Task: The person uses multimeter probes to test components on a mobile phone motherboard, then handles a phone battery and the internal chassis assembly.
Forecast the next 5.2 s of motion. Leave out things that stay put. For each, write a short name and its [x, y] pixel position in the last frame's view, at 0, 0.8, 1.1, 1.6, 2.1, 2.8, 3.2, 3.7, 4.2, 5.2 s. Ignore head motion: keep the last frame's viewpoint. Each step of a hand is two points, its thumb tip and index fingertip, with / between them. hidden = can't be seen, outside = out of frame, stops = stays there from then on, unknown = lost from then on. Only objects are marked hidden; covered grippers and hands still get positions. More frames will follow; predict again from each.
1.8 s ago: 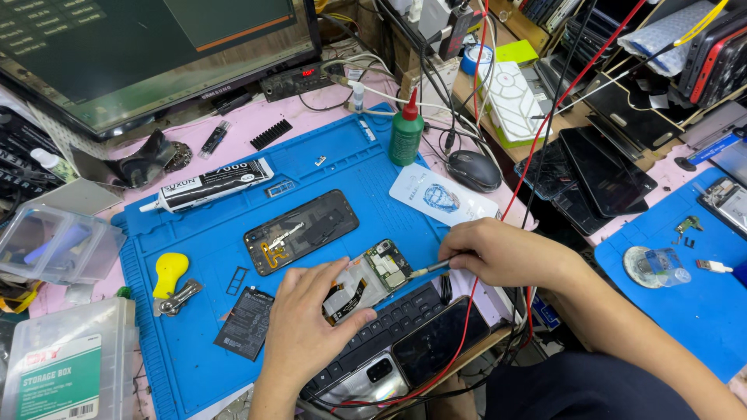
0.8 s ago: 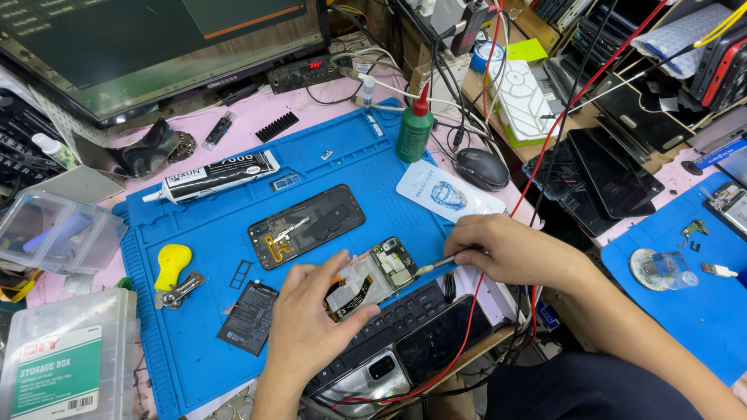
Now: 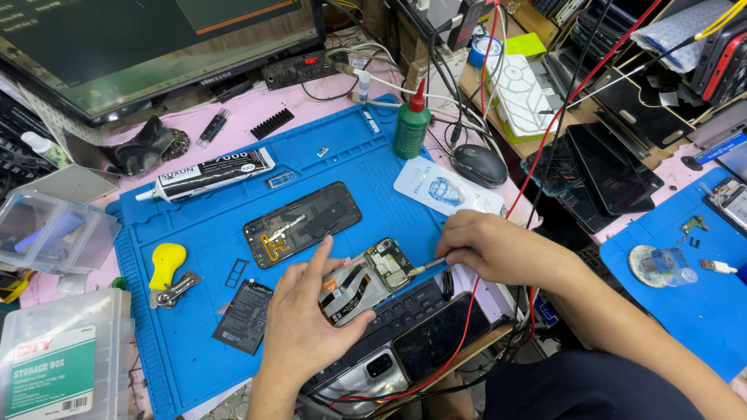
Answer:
thin metal tool with pale tip and red cap: [435, 264] [430, 256] [433, 258] [439, 255] [437, 255] [411, 257] [417, 257] [414, 257] [414, 255] [403, 230]
right hand: [448, 262]/[439, 256] [445, 258]/[436, 252] [447, 258]/[439, 255] [455, 257]/[447, 252] [455, 260]/[446, 257] [414, 261]/[388, 229] [415, 257]/[417, 234] [424, 264]/[397, 250] [427, 262]/[422, 254] [416, 235]/[410, 231]

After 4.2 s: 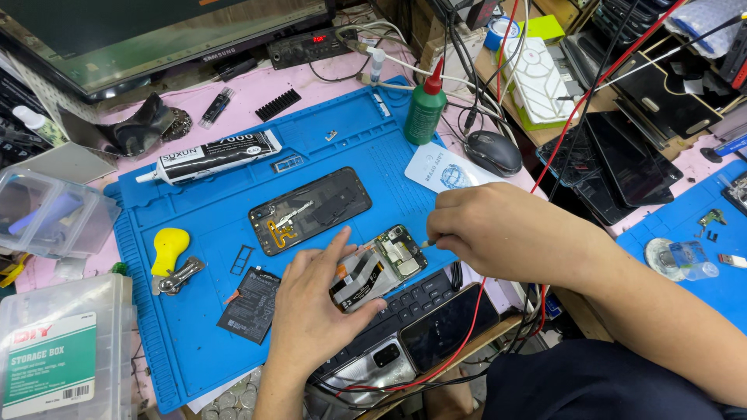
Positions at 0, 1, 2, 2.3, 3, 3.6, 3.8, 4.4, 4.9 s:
thin metal tool with pale tip and red cap: [428, 244] [417, 218] [413, 219] [406, 219] [407, 221] [407, 223] [407, 208] [412, 209] [434, 230]
right hand: [442, 251]/[437, 243] [431, 223]/[424, 219] [425, 225]/[424, 219] [411, 216]/[418, 206] [407, 216]/[405, 197] [412, 215]/[400, 204] [407, 228]/[401, 207] [411, 222]/[404, 205] [470, 240]/[453, 233]

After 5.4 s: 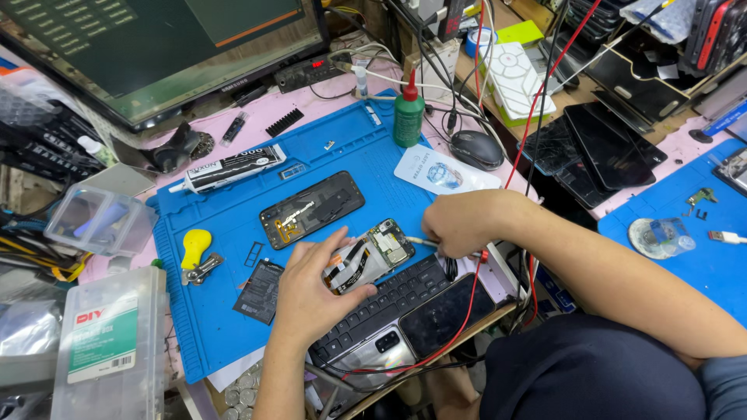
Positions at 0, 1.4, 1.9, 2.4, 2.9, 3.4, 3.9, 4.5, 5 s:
thin metal tool with pale tip and red cap: [430, 243] [419, 247] [412, 225] [386, 223] [383, 220] [383, 228] [407, 206] [420, 207] [413, 203]
right hand: [448, 253]/[450, 248] [431, 259]/[435, 253] [414, 243]/[406, 231] [387, 244]/[384, 234] [384, 239]/[386, 232] [389, 251]/[389, 237] [411, 221]/[409, 209] [425, 228]/[430, 212] [422, 223]/[420, 210]

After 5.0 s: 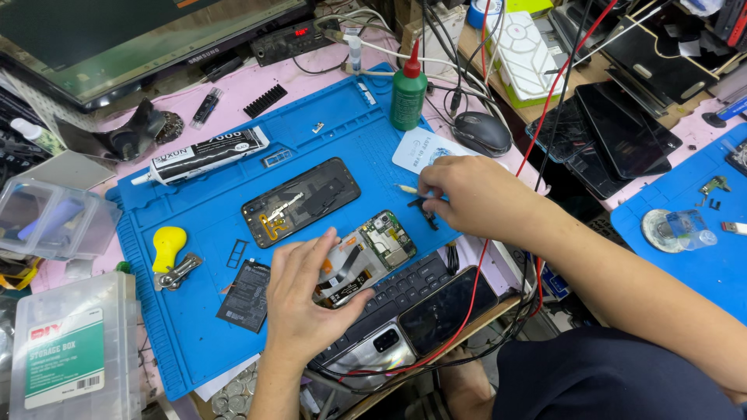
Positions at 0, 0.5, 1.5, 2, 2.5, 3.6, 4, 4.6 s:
opened phone chassis with motherboard: [365, 258] [354, 252] [360, 253] [357, 252] [357, 253] [351, 256] [349, 260] [350, 252]
thin metal tool with pale tip and red cap: [420, 192] hidden hidden [432, 206] stops
left hand: [368, 297]/[335, 230] [362, 286]/[319, 227] [364, 287]/[326, 231] [364, 287]/[325, 230] [365, 287]/[324, 230] [364, 289]/[321, 230] [365, 289]/[323, 231] [362, 286]/[308, 224]
right hand: [428, 214]/[426, 199] [410, 237]/[396, 213] [386, 245]/[384, 207] [380, 241]/[384, 207] [382, 241]/[384, 204] [367, 251]/[375, 205] [368, 251]/[384, 224] [404, 233]/[375, 196]

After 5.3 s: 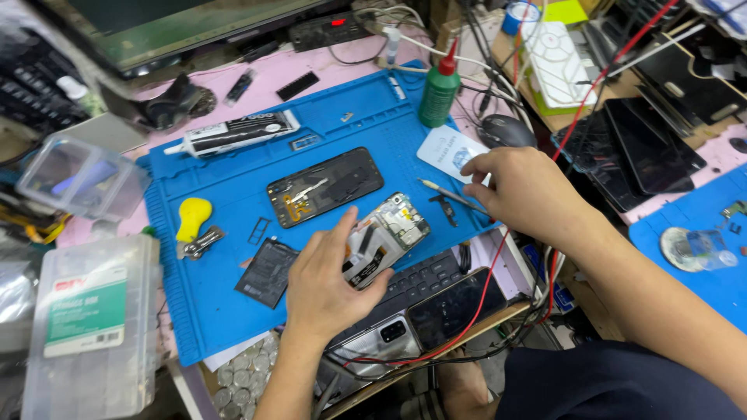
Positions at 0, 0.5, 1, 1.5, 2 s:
thin metal tool with pale tip and red cap: [458, 198] [433, 189] [444, 170] [532, 176] [533, 174]
right hand: [470, 191]/[467, 173] [431, 195]/[442, 182] [441, 174]/[443, 167] [439, 188]/[443, 182] [433, 185]/[440, 182]

